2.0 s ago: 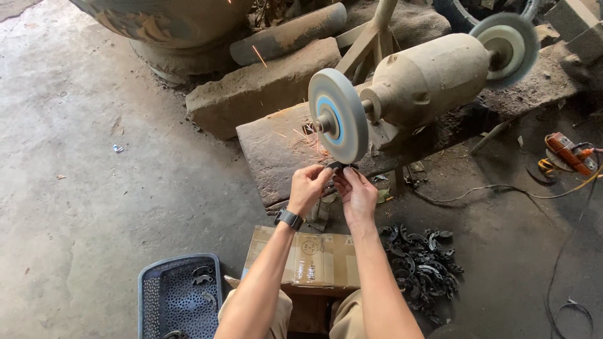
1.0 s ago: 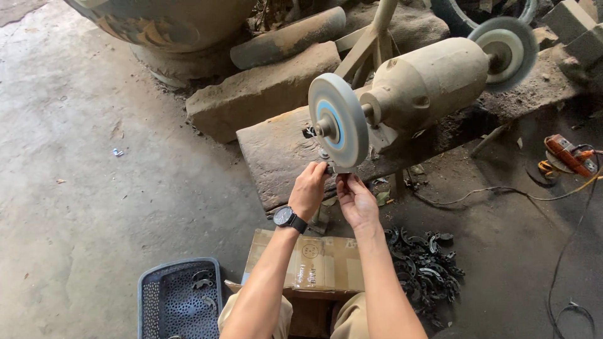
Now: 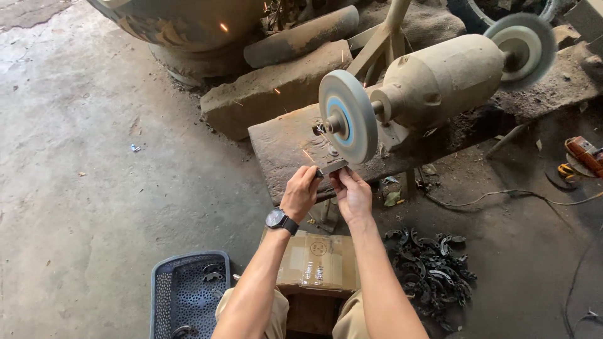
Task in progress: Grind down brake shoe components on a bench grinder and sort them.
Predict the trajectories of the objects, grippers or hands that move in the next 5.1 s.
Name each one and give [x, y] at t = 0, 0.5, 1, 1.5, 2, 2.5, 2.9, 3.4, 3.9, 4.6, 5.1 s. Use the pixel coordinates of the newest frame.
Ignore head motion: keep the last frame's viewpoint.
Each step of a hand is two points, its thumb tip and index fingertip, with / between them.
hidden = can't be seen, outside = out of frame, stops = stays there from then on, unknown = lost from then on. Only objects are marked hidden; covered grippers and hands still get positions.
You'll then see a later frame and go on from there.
curved metal brake shoe: [332, 168] [346, 183] [294, 201] [200, 256] [234, 274] [233, 272] hidden hidden hidden hidden hidden
left hand: [320, 179]/[318, 170] [344, 201]/[347, 190] [288, 229]/[293, 212] [203, 266]/[196, 262] [236, 268]/[231, 273] [236, 265]/[230, 267] [224, 257]/[221, 258] [337, 228]/[339, 216] [364, 254]/[365, 238] [370, 254]/[370, 238] [376, 255]/[376, 241]
right hand: [344, 170]/[342, 165] [357, 175]/[347, 177] [316, 201]/[308, 203] [300, 218]/[295, 213] [292, 226]/[290, 217] [291, 225]/[290, 217] [282, 229]/[284, 221] [406, 212]/[404, 209] [397, 231]/[402, 228] [423, 241]/[432, 243] [393, 227]/[394, 229]

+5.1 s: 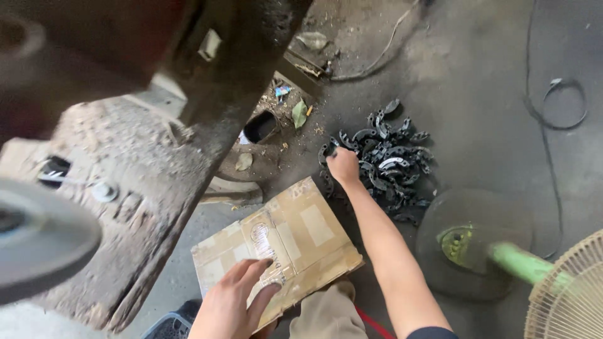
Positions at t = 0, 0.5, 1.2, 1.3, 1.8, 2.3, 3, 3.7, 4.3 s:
curved metal brake shoe: [324, 151] [326, 131] [101, 337] outside [31, 306] outside outside outside outside
left hand: [276, 290]/[271, 259] [271, 308]/[277, 285] [212, 260]/[206, 229] [176, 249]/[186, 245] [126, 242]/[120, 232] [96, 236]/[90, 227] [98, 238]/[91, 227] [108, 244]/[104, 234] [112, 247]/[109, 234]
right hand: [331, 156]/[334, 156] [314, 145]/[325, 140] [224, 199]/[221, 206] [191, 195]/[188, 202] [188, 179]/[183, 172] [172, 177]/[169, 163] [168, 181]/[165, 172] [166, 186]/[163, 173] [145, 195]/[133, 188]

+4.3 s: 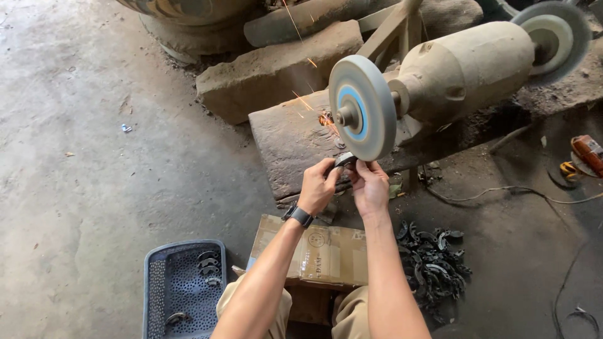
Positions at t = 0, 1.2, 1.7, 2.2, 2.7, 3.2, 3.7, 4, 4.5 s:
left hand: [338, 169]/[337, 163] [336, 170]/[334, 160] [333, 174]/[335, 170] [334, 168]/[335, 163] [335, 167]/[332, 159] [328, 169]/[328, 159] [341, 176]/[340, 176] [343, 169]/[340, 167] [325, 172]/[325, 163]
right hand: [362, 160]/[360, 153] [362, 166]/[358, 160] [353, 160]/[348, 158] [356, 159]/[352, 154] [358, 163]/[357, 156] [355, 163]/[351, 157] [361, 162]/[357, 158] [365, 163]/[363, 156] [350, 164]/[347, 159]

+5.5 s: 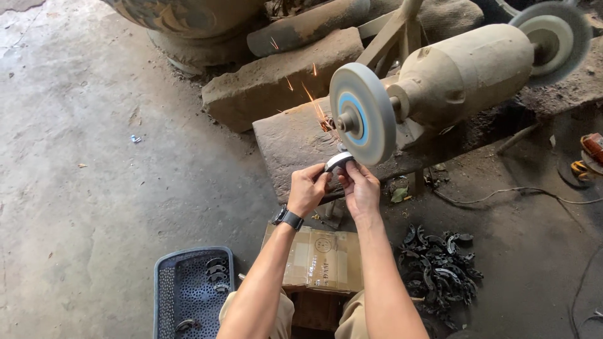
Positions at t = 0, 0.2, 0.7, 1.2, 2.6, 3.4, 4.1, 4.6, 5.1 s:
left hand: [328, 173]/[328, 169] [328, 173]/[328, 170] [324, 174]/[323, 166] [327, 175]/[329, 173] [316, 175]/[317, 165] [323, 169]/[319, 162] [313, 171]/[313, 160] [323, 171]/[322, 165] [323, 170]/[322, 164]
right hand: [352, 163]/[349, 160] [353, 164]/[351, 161] [351, 165]/[348, 161] [350, 165]/[348, 161] [344, 168]/[339, 163] [346, 163]/[342, 159] [341, 165]/[336, 160] [347, 164]/[344, 159] [348, 163]/[344, 159]

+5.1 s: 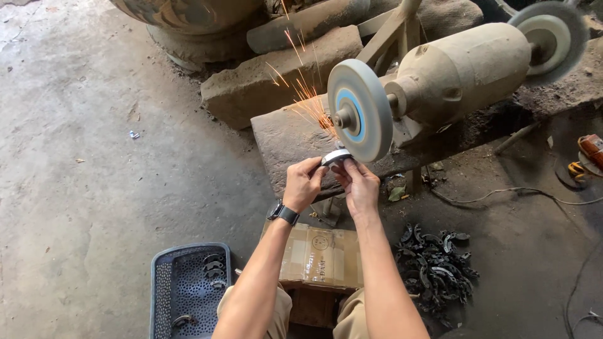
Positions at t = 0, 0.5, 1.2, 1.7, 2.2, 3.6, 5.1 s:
curved metal brake shoe: [336, 155] [327, 161] [354, 161] [355, 160] [340, 163] [339, 165] [221, 253]
left hand: [325, 168]/[324, 161] [313, 171]/[312, 161] [342, 164]/[342, 167] [343, 165]/[341, 165] [334, 177]/[338, 176] [326, 175]/[324, 167] [227, 264]/[223, 259]
right hand: [349, 162]/[346, 157] [341, 165]/[337, 160] [366, 169]/[360, 168] [365, 164]/[361, 163] [352, 163]/[348, 160] [353, 163]/[349, 159] [234, 225]/[233, 221]

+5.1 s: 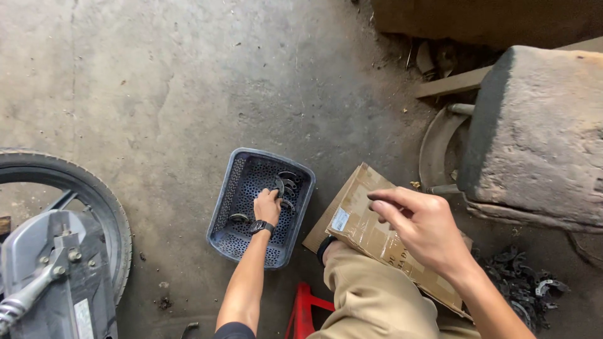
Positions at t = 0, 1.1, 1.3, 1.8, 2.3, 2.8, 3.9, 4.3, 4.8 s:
curved metal brake shoe: [279, 186] hidden hidden hidden hidden [336, 281] stops
curved metal brake shoe: hidden hidden hidden [481, 262] [526, 263] outside [577, 201] [583, 205] [589, 202]
left hand: [280, 199]/[278, 192] outside outside [592, 311]/[591, 291] [585, 303]/[576, 282] outside/[596, 277] [592, 210]/[601, 200] [590, 209]/[597, 201] [579, 216]/[582, 209]
right hand: [377, 207]/[372, 196] outside [567, 278]/[567, 275] [473, 266]/[484, 270] [523, 270]/[527, 263] outside [584, 211]/[575, 198] [593, 215]/[580, 204] outside/[599, 204]

